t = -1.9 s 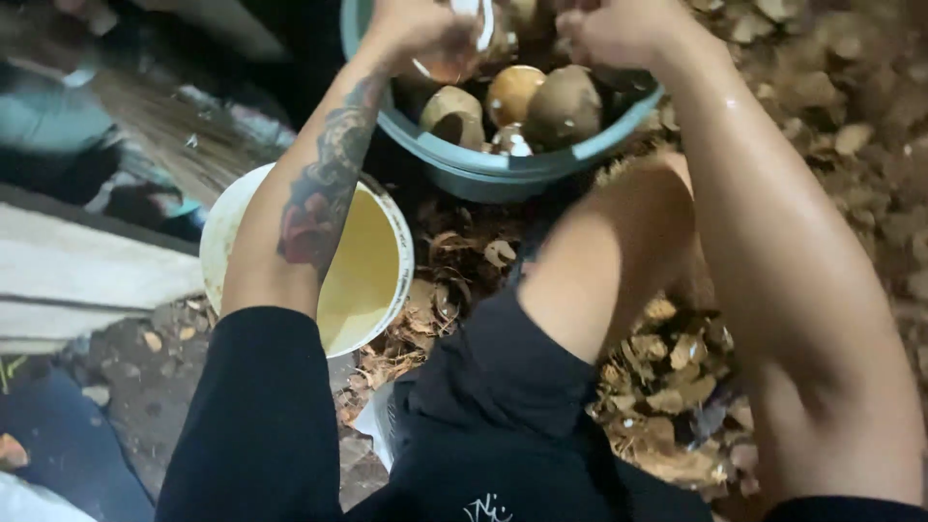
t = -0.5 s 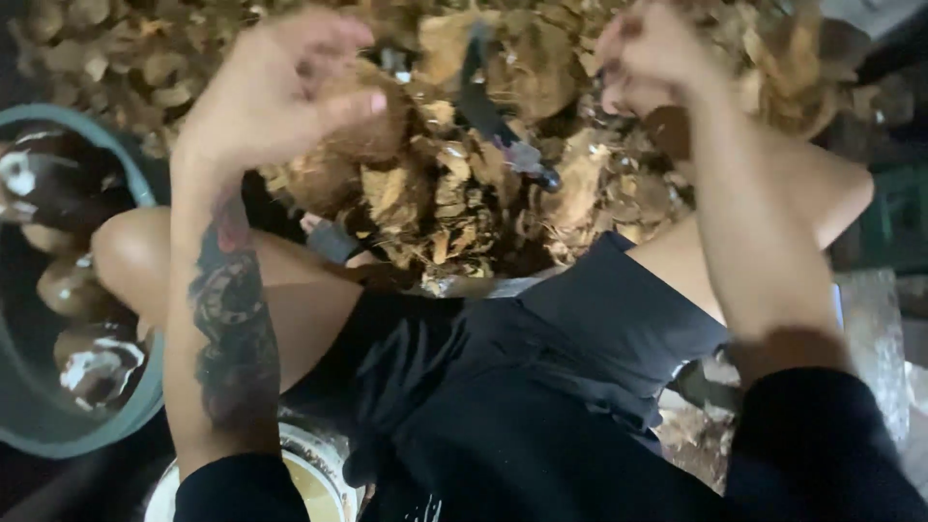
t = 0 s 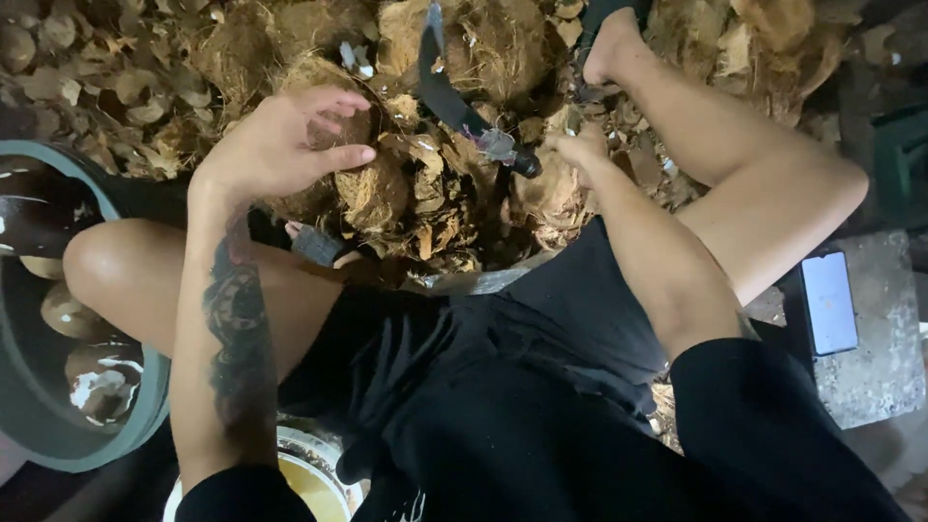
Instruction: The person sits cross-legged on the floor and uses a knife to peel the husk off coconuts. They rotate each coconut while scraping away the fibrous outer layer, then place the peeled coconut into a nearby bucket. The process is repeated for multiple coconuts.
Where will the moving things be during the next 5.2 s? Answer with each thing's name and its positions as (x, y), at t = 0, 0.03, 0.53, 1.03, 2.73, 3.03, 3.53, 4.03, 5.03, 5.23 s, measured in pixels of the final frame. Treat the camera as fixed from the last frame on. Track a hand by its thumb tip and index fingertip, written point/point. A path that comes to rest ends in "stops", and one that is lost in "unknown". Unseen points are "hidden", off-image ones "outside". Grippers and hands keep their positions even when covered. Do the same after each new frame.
round light brown coconut: (555, 188) (555, 181) (550, 139) (460, 141) (505, 72) (500, 66) (428, 77) (239, 144) (353, 142) (333, 135)
tuft of fibrous coconut husk: hidden hidden (603, 115) (565, 102) (766, 14) outside hidden hidden hidden hidden
left hand: (367, 156)/(369, 107) (365, 154)/(367, 105) (456, 201)/(450, 80) (460, 181)/(458, 64) (481, 28)/(498, 18) (485, 26)/(489, 15) (394, 38)/(418, 9) (146, 136)/(182, 86) (308, 116)/(323, 111) (284, 115)/(299, 108)
right hand: (602, 103)/(599, 97) (581, 126)/(579, 115) (608, 75)/(604, 90) (609, 43)/(592, 78) (667, 107)/(641, 48) (726, 44)/(749, 8) unknown

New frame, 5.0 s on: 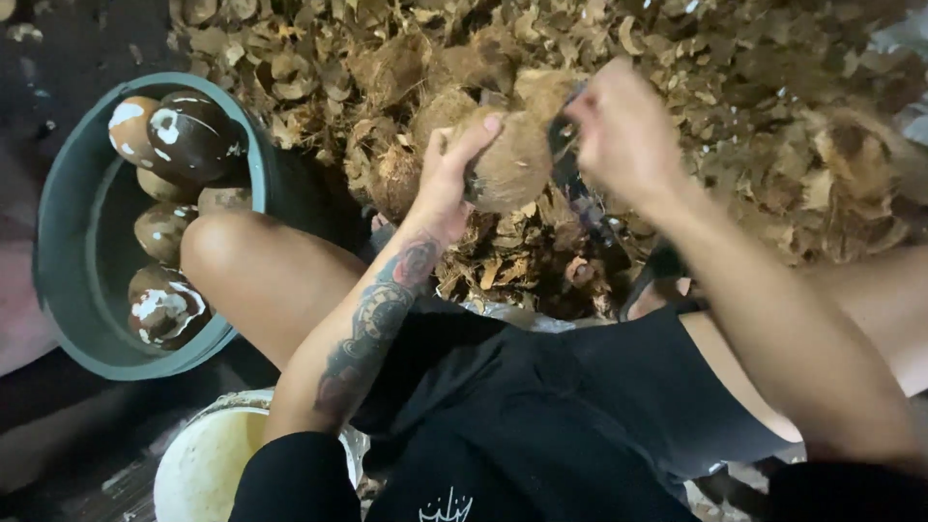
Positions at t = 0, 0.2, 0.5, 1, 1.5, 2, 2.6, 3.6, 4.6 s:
round light brown coconut: (506, 160) (482, 149) (439, 125) (439, 160) (477, 186) (450, 207) (475, 202) (470, 202) (474, 213)
curved dark-bladed knife: (570, 174) (570, 174) (570, 174) (571, 163) (605, 240) (785, 394) (757, 431) (661, 300) (539, 268)
left hand: (492, 126)/(477, 128) (463, 120)/(452, 120) (398, 95)/(425, 84) (408, 120)/(435, 122) (448, 144)/(474, 144) (413, 176)/(447, 171) (450, 176)/(467, 170) (451, 181)/(464, 171) (450, 188)/(466, 179)
right hand: (590, 125)/(583, 125) (643, 91)/(648, 79) (583, 186)/(609, 145) (567, 219)/(567, 209) (552, 304)/(558, 314) (558, 370)/(560, 363) (560, 351)/(568, 355) (548, 332)/(556, 329) (536, 347)/(552, 373)

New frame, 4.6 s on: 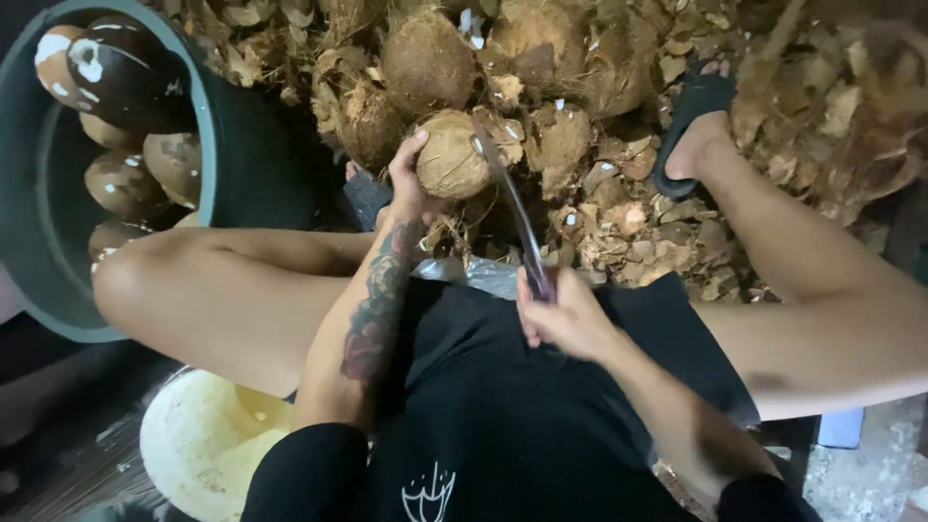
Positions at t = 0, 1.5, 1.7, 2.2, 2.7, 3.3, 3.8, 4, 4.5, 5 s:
curved dark-bladed knife: (516, 218) (512, 211) (534, 209) (539, 209) (509, 207) (506, 207) (665, 409) (541, 220) (507, 210) (654, 409)
left hand: (424, 127)/(444, 117) (411, 119)/(448, 109) (392, 115)/(443, 106) (410, 122)/(451, 115) (413, 125)/(446, 113) (427, 116)/(452, 111) (418, 117)/(443, 112) (402, 112)/(450, 112) (421, 122)/(449, 115) (416, 118)/(448, 115)
right hand: (512, 302)/(528, 328) (527, 279)/(537, 295) (535, 285)/(545, 299) (534, 275)/(539, 288) (531, 271)/(533, 281) (522, 269)/(529, 285) (578, 316)/(578, 326) (532, 271)/(535, 286) (529, 272)/(535, 287) (528, 286)/(534, 302)

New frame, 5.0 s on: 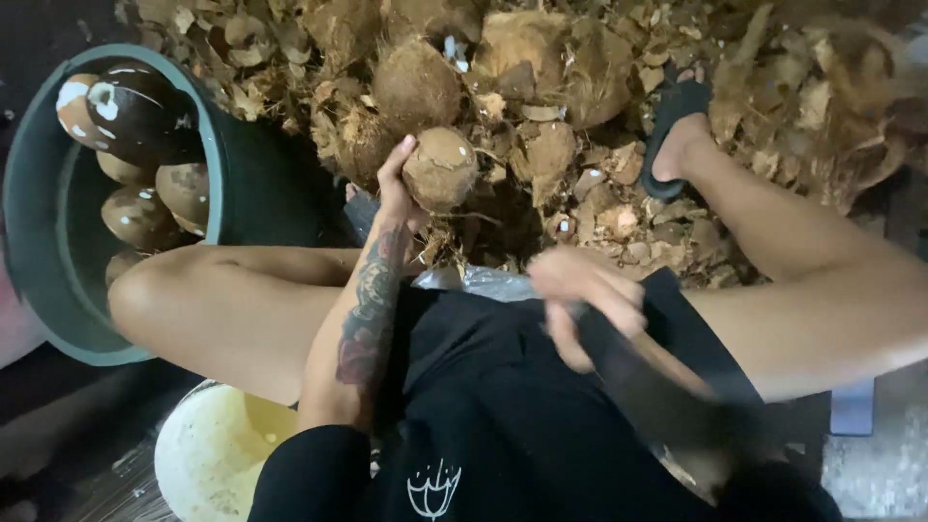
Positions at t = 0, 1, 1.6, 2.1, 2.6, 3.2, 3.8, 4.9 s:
round light brown coconut: (439, 170) (438, 159) (440, 160) (433, 152) (437, 160) (440, 156) (438, 153) (443, 168)
curved dark-bladed knife: (652, 399) (494, 224) (532, 218) (499, 212) (664, 398) (616, 362) (547, 291) (681, 271)
left hand: (406, 135)/(437, 131) (404, 133)/(432, 125) (389, 125)/(421, 119) (400, 127)/(432, 121) (407, 125)/(440, 129) (405, 122)/(437, 120) (399, 120)/(433, 117) (414, 136)/(444, 133)
right hand: (521, 287)/(529, 302) (515, 319)/(521, 323) (528, 273)/(536, 286) (511, 281)/(516, 286) (519, 286)/(524, 288) (524, 284)/(528, 283) (514, 285)/(521, 289) (520, 263)/(528, 283)

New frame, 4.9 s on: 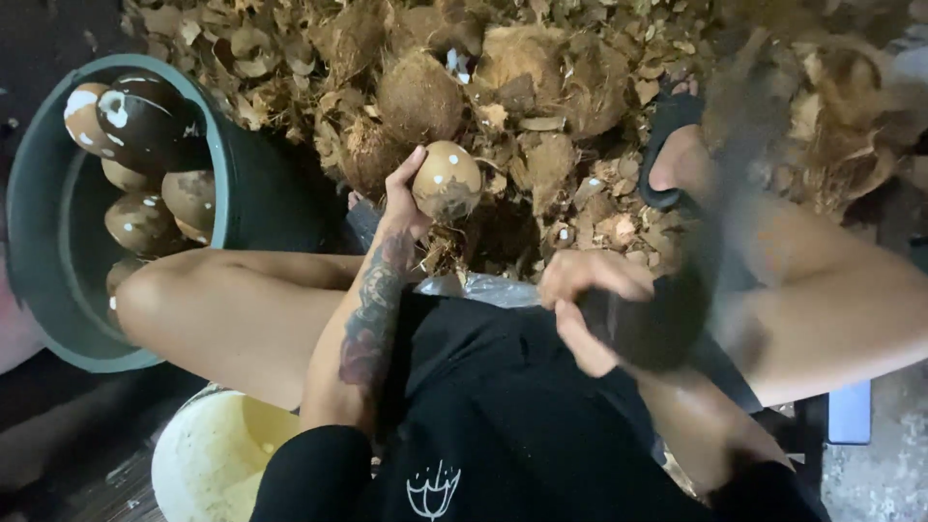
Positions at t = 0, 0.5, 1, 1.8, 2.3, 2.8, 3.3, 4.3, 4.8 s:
curved dark-bladed knife: (682, 283) (596, 186) (543, 222) (745, 339) (635, 205) (565, 213) (529, 216) (678, 350) (597, 190)
left hand: (419, 151)/(448, 148) (404, 139)/(442, 134) (385, 138)/(433, 131) (426, 146)/(447, 152) (406, 137)/(436, 138) (413, 142)/(441, 143) (403, 132)/(449, 133) (420, 142)/(444, 151) (414, 139)/(449, 144)
right hand: (523, 275)/(531, 294) (548, 267)/(553, 284) (538, 274)/(540, 285) (549, 276)/(556, 265) (557, 284)/(569, 291) (544, 272)/(547, 278) (530, 272)/(539, 290) (520, 301)/(530, 310) (542, 286)/(552, 294)

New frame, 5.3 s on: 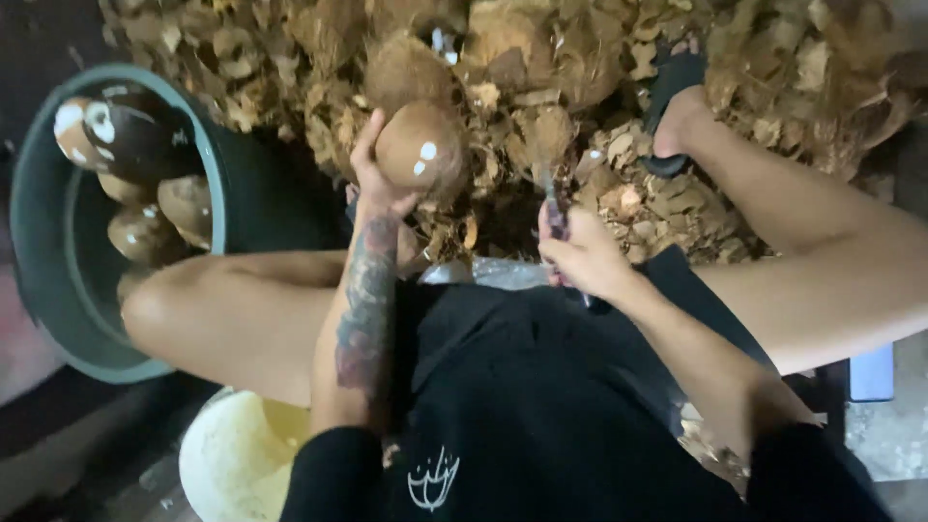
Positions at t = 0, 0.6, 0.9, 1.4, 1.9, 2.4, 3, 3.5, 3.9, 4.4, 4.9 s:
round light brown coconut: (420, 148) (445, 154) (436, 155) (437, 172) (441, 163) (439, 175) (436, 148) (427, 145) (420, 137) (386, 101) (29, 342)
curved dark-bladed knife: (552, 196) (512, 210) (601, 157) (552, 213) (507, 214) (612, 311) (545, 174) (518, 200) (497, 204) (521, 153) (155, 394)
left hand: (374, 119)/(412, 112) (412, 120)/(439, 117) (402, 123)/(435, 125) (408, 124)/(458, 105) (416, 126)/(437, 124) (418, 137)/(440, 140) (395, 127)/(422, 115) (391, 115)/(412, 114) (380, 110)/(403, 113) (329, 92)/(380, 77) outside
right hand: (539, 250)/(545, 255) (514, 272)/(522, 271) (528, 280)/(545, 263) (542, 255)/(547, 267) (520, 262)/(527, 271) (530, 274)/(532, 249) (514, 258)/(522, 249) (517, 255)/(520, 260) (501, 247)/(500, 253) (514, 236)/(525, 234) (285, 521)/(308, 460)

